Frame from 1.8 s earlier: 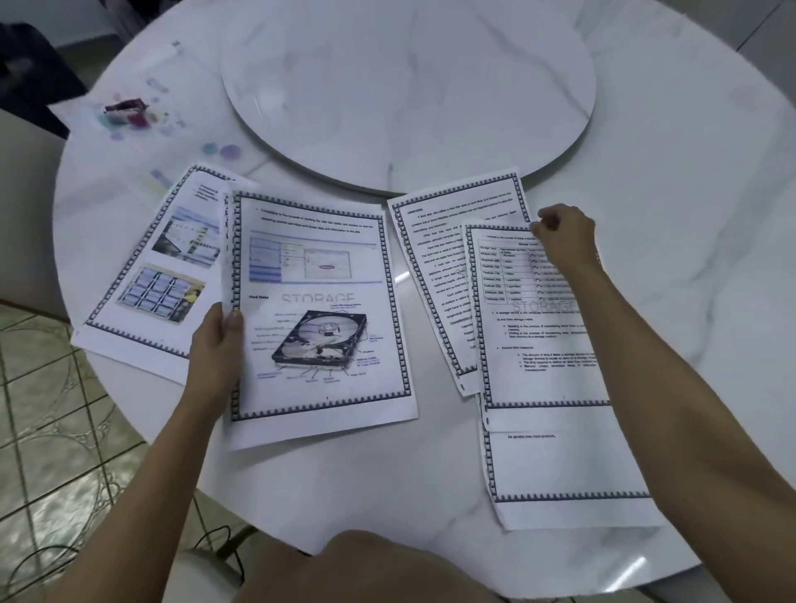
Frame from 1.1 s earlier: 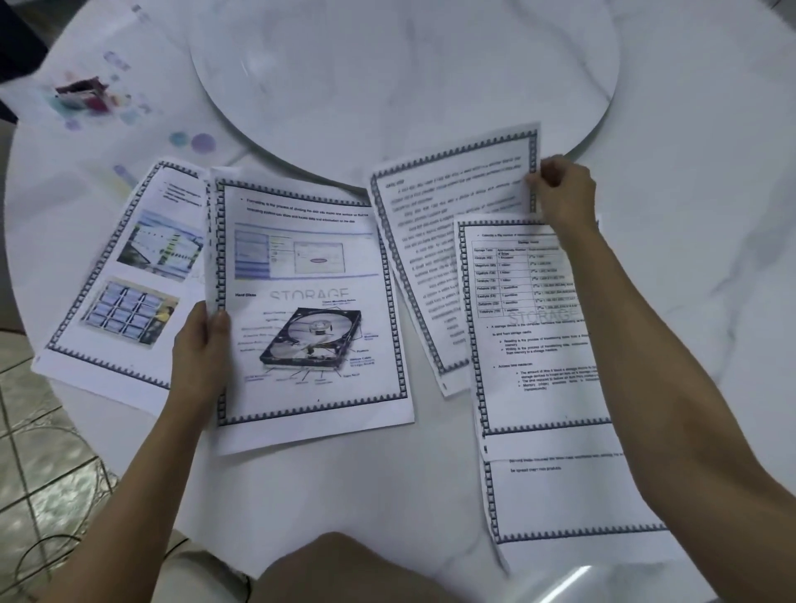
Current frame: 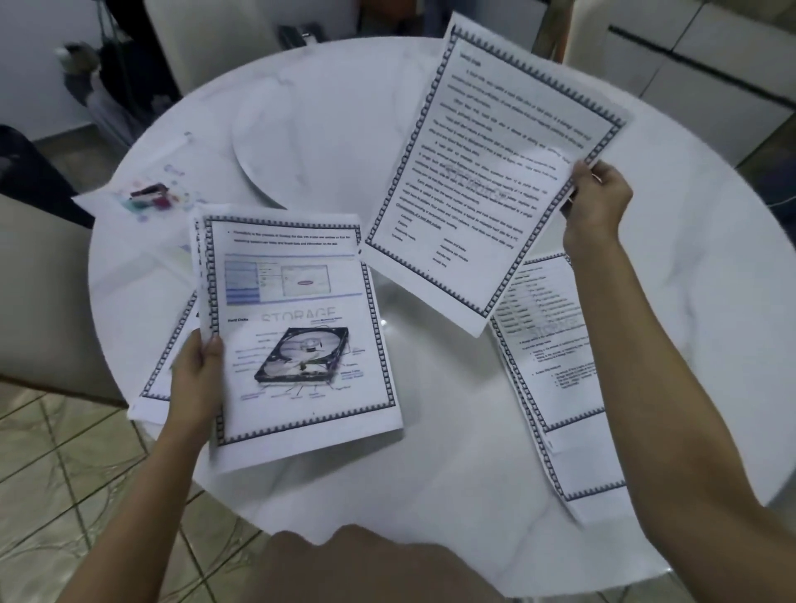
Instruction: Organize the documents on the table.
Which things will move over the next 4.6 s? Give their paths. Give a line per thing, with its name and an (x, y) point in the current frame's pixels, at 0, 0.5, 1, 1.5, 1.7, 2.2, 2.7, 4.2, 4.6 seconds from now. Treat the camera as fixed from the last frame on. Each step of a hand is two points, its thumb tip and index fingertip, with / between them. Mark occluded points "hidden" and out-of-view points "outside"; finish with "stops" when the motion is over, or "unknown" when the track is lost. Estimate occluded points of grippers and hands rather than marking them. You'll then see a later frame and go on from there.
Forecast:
paper stack with hard drive diagram page: (301, 336) (306, 353) (298, 391) (384, 411) (397, 409) (410, 405) (405, 406) (398, 395) (407, 392)
sheet with text paragraphs: (488, 177) (451, 252) (400, 389) (388, 409) (397, 407) (407, 402) (395, 403) hidden hidden
sheet with printed table: (553, 348) (553, 348) (553, 348) (553, 348) (553, 348) (549, 327) (569, 317) (413, 382) (414, 386)
sheet with bullet point text: (587, 479) (587, 479) (587, 479) (587, 479) (587, 479) (587, 479) (587, 479) (587, 479) (543, 415)
left hand: (216, 334)/(228, 326) (223, 340)/(236, 332) (282, 369)/(282, 356) (321, 385)/(322, 374) (328, 386)/(329, 373) (352, 400)/(339, 386) (338, 400)/(342, 387) (338, 362)/(338, 349) (349, 366)/(342, 350)
right hand: (574, 164)/(577, 163) (546, 231)/(543, 230) (474, 331)/(473, 330) (502, 331)/(501, 321) (584, 331)/(586, 317) (604, 357)/(641, 344) (655, 338)/(654, 333) (495, 402)/(494, 398) (573, 414)/(621, 410)

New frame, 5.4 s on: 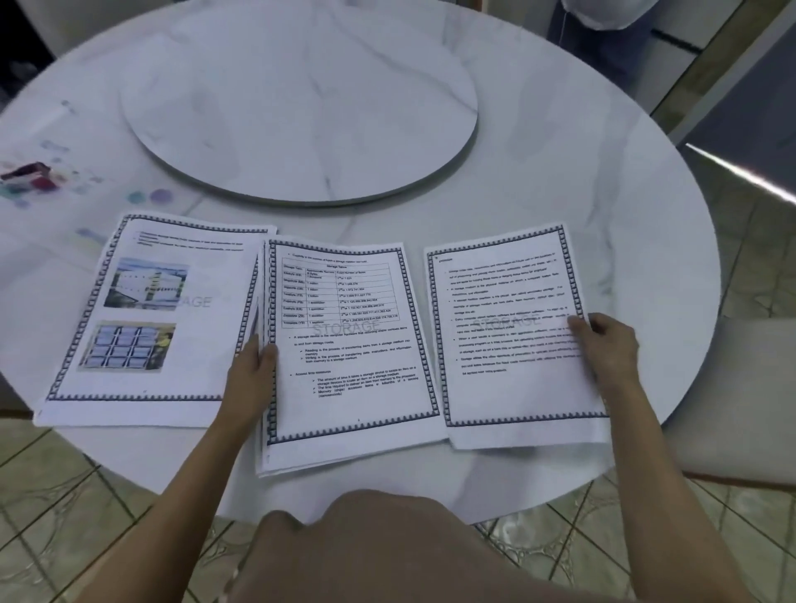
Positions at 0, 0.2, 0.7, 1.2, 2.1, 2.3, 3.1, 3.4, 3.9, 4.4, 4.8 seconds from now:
paper stack with hard drive diagram page: (351, 351) (350, 352) (318, 360) (357, 340) (382, 240) (390, 245) (388, 334) (384, 336) (391, 334) stops
sheet with printed table: (351, 348) (350, 348) (315, 354) hidden hidden hidden hidden hidden hidden hidden hidden
sheet with bullet point text: (512, 336) (548, 307) (430, 330) (357, 337) hidden hidden hidden hidden hidden hidden hidden
left hand: (269, 341)/(265, 331) (273, 342)/(269, 332) (274, 345)/(276, 333) (282, 333)/(273, 314) (314, 310)/(320, 286) (318, 321)/(320, 295) (326, 353)/(320, 346) (329, 359)/(315, 342) (287, 366)/(277, 341) (153, 330)/(157, 296) (69, 295)/(75, 264)
right hand: (572, 317)/(570, 333) (607, 291)/(604, 300) (484, 306)/(481, 319) (412, 319)/(434, 299) (449, 291)/(442, 288) (450, 304)/(440, 307) (457, 339)/(451, 336) (453, 340)/(451, 331) (428, 324)/(423, 305) (277, 309)/(281, 287) (196, 281)/(203, 258)

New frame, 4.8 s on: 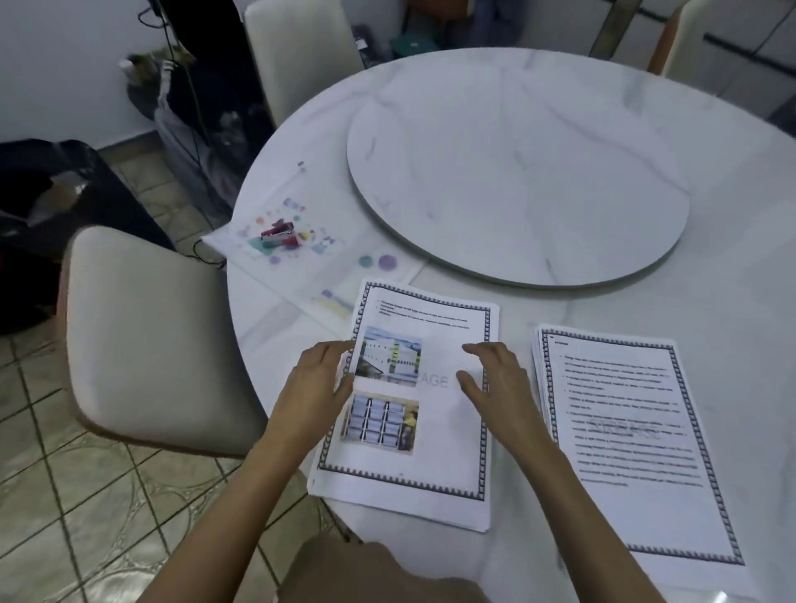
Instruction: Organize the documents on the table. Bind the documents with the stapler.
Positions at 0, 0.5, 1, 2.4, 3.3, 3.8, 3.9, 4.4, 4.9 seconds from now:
paper stack with hard drive diagram page: (628, 441) (628, 441) (628, 441) (628, 441) (628, 441) (610, 448) (610, 447) (601, 444) (609, 451)
small red stapler: (279, 235) (279, 235) (279, 235) (546, 320) (753, 429) (764, 433) stops
left hand: (350, 370)/(349, 337) (321, 339)/(317, 310) (262, 261)/(266, 235) (440, 338)/(443, 310) (559, 375)/(523, 375) (556, 376)/(561, 388) (556, 372)/(561, 380) (552, 337)/(544, 329) (547, 348)/(540, 341)
right hand: (460, 370)/(461, 344) (413, 325)/(414, 299) (312, 249)/(319, 227) (541, 330)/(550, 307) (753, 446)/(766, 428) (618, 448)/(614, 411) (619, 445)/(614, 407) (614, 450)/(612, 413) (654, 440)/(654, 404)

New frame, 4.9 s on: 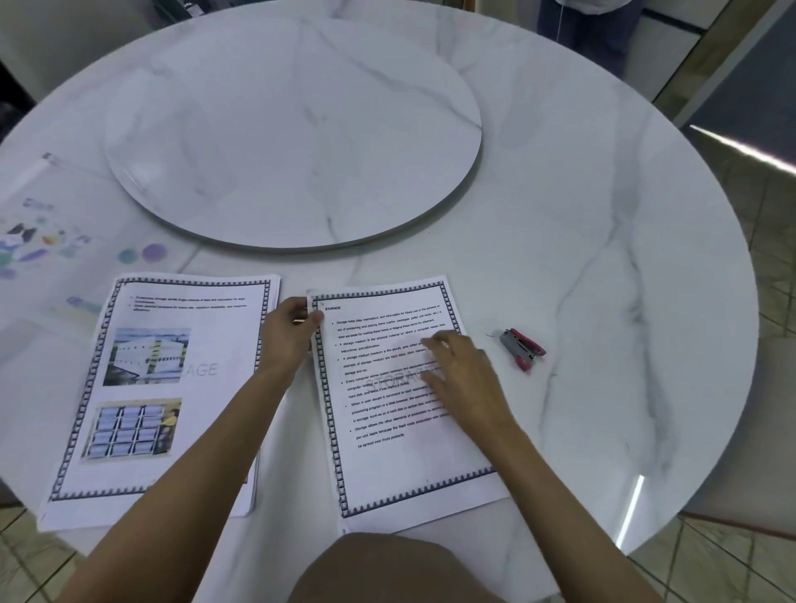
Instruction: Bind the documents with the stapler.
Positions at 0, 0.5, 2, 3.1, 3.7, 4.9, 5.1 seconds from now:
paper stack with hard drive diagram page: (400, 398) (415, 421) (418, 445) (420, 457) (420, 457) (414, 449) (414, 449)
small red stapler: (521, 348) (522, 343) (347, 313) (342, 328) (337, 329) (440, 380) (419, 381)
left hand: (318, 311)/(316, 305) (323, 343)/(322, 334) (342, 352)/(343, 345) (338, 371)/(327, 399) (339, 372)/(325, 399) (291, 382)/(294, 367) (268, 384)/(273, 367)
right hand: (428, 378)/(427, 344) (514, 360)/(526, 333) (341, 340)/(340, 313) (342, 362)/(332, 328) (339, 359)/(327, 337) (435, 399)/(442, 368) (394, 383)/(396, 363)

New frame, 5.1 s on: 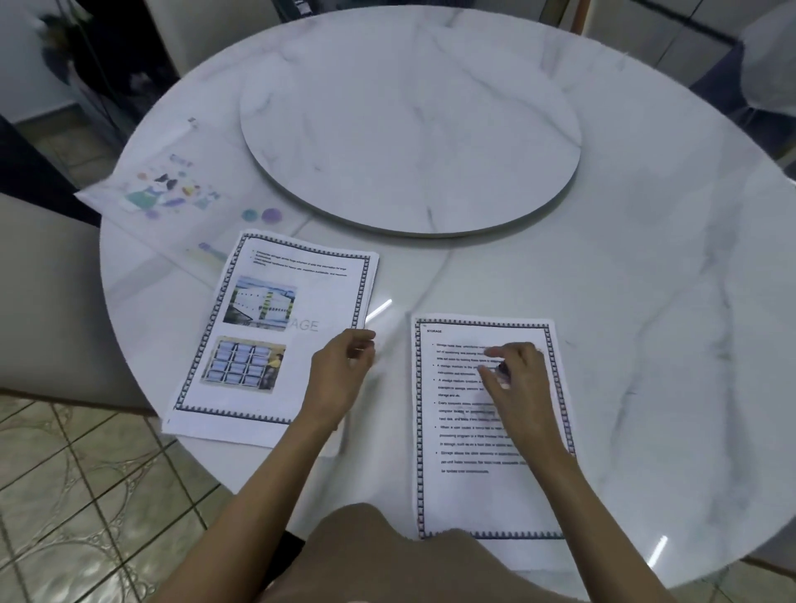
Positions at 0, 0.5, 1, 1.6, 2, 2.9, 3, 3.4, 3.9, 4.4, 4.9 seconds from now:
paper stack with two color photos: (276, 336) (276, 336) (272, 340) (273, 210) (311, 266) (332, 367) (333, 368) (328, 362) (309, 366) (281, 360) (275, 358)
small red stapler: (502, 372) (511, 375) (511, 375) (511, 375) (511, 375) (512, 373) (516, 376) (487, 328) (358, 223) (320, 217) (321, 219)
left hand: (367, 346)/(372, 332) (221, 306)/(221, 288) (227, 291)/(220, 281) (206, 221)/(198, 199) (246, 253)/(259, 246) (283, 288)/(282, 296) (282, 289)/(280, 298) (281, 284)/(285, 284) (284, 284)/(289, 281) (279, 285)/(289, 278) (277, 279)/(288, 270)
right hand: (482, 367)/(484, 350) (358, 351)/(366, 349) (338, 327)/(337, 336) (344, 274)/(333, 289) (378, 301)/(373, 311) (497, 383)/(515, 348) (510, 392)/(525, 362) (482, 332)/(476, 336) (338, 240)/(353, 215) (303, 235)/(316, 210) (304, 244)/(314, 219)

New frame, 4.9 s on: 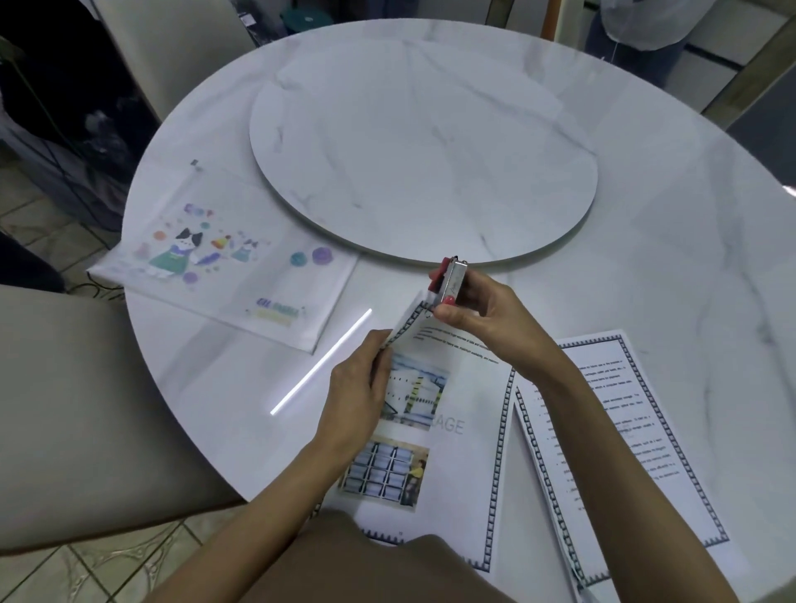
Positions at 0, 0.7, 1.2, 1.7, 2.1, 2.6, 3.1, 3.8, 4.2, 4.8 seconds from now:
paper stack with two color photos: (423, 438) (427, 431) (424, 429) (422, 429) (419, 431) (421, 433) (419, 442) (411, 446) (395, 435) (327, 411)
small red stapler: (449, 280) (461, 272) (464, 275) (473, 276) (467, 282) (457, 292) (444, 290) (434, 284) (488, 341) (466, 375)
left hand: (394, 347)/(407, 336) (403, 341)/(417, 328) (407, 343)/(417, 323) (409, 347)/(418, 318) (403, 349)/(413, 322) (407, 344)/(417, 324) (407, 342)/(414, 335) (385, 376)/(390, 373) (339, 390)/(348, 370) (247, 394)/(257, 377)
right hand: (431, 308)/(428, 277) (444, 304)/(438, 271) (449, 309)/(441, 276) (462, 309)/(450, 276) (458, 316)/(442, 282) (445, 325)/(434, 293) (425, 318)/(427, 289) (414, 306)/(417, 282) (469, 355)/(484, 328) (492, 381)/(506, 357)

